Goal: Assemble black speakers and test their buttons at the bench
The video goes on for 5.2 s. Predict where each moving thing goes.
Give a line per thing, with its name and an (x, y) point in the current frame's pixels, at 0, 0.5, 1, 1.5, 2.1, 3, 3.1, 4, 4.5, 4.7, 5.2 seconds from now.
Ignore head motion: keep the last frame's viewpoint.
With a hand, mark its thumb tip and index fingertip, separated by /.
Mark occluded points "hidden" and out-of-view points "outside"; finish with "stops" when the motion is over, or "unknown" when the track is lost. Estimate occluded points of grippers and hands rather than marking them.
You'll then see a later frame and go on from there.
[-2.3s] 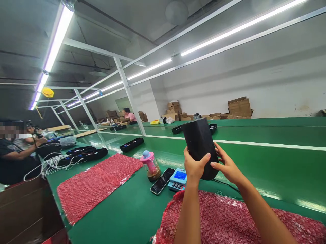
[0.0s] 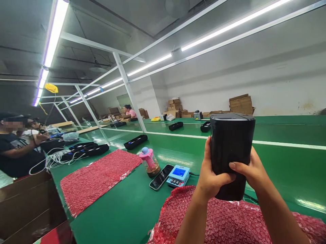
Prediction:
closed black speaker: (231, 156) (234, 156) (233, 156) (234, 159) (238, 162) (240, 162) (240, 162) (242, 161) (242, 161) (242, 163) (239, 164)
left hand: (236, 178)/(210, 138) (239, 178)/(213, 139) (237, 178)/(210, 138) (240, 178)/(213, 139) (245, 178)/(218, 140) (246, 180)/(218, 140) (246, 180)/(218, 140) (247, 184)/(217, 140) stops
right hand: (228, 162)/(232, 143) (234, 158)/(233, 143) (233, 160)/(232, 144) (233, 156)/(234, 143) (235, 154)/(238, 142) (236, 155)/(237, 142) (237, 155)/(238, 143) (239, 158)/(240, 143) (238, 159)/(240, 144) (238, 159)/(240, 143) (237, 157)/(236, 144)

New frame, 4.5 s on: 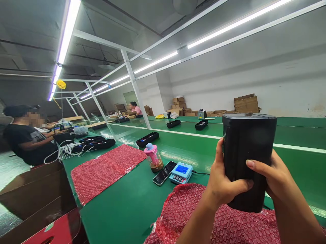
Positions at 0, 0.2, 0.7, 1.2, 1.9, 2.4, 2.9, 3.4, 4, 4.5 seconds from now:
closed black speaker: (248, 161) (248, 163) (244, 164) (245, 165) (237, 161) (223, 163) (212, 177) (212, 182) (205, 175) (207, 171)
left hand: (253, 185)/(222, 139) (254, 185)/(223, 139) (253, 184)/(223, 139) (254, 185)/(222, 140) (244, 175)/(219, 139) (221, 164)/(220, 154) (200, 162)/(195, 169) (208, 156)/(211, 152) (194, 147)/(187, 141) (207, 162)/(197, 145)
right hand: (245, 159)/(246, 143) (245, 158)/(246, 142) (243, 156)/(242, 143) (244, 157)/(242, 144) (236, 151)/(236, 143) (216, 157)/(226, 146) (220, 175)/(211, 162) (214, 186)/(204, 159) (201, 169)/(208, 156) (208, 173)/(213, 154)

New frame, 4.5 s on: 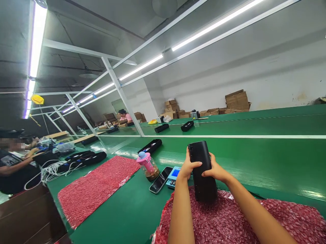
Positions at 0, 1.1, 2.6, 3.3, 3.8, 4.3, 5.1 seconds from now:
right hand: (203, 174)/(208, 154) (205, 158)/(208, 152) (205, 157)/(208, 152) (206, 155)/(208, 151) (202, 164)/(208, 152) (203, 167)/(208, 152) (199, 177)/(205, 152)

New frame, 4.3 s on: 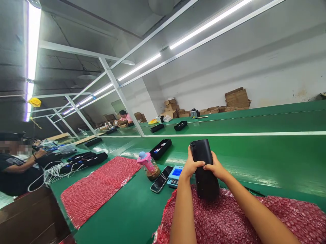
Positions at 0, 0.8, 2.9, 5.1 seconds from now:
closed black speaker: (205, 169) (201, 171) (246, 136) (254, 147)
left hand: (204, 163)/(191, 146) (199, 165)/(188, 147) (235, 178)/(235, 176) unknown
right hand: (202, 165)/(207, 151) (199, 175)/(204, 151) (235, 144)/(261, 130) (199, 193)/(201, 186)

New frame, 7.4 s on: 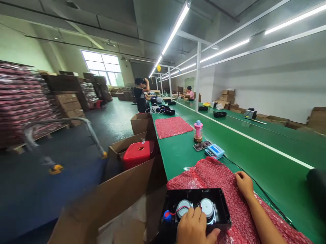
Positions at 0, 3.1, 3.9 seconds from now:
white wrapping sheets with cardboard divider: (130, 222) (150, 207) (148, 200)
left hand: (218, 228)/(202, 222) (112, 218)/(117, 219) (149, 192)/(147, 194)
right hand: (233, 172)/(235, 176) (168, 184)/(165, 173) (168, 184)/(165, 173)

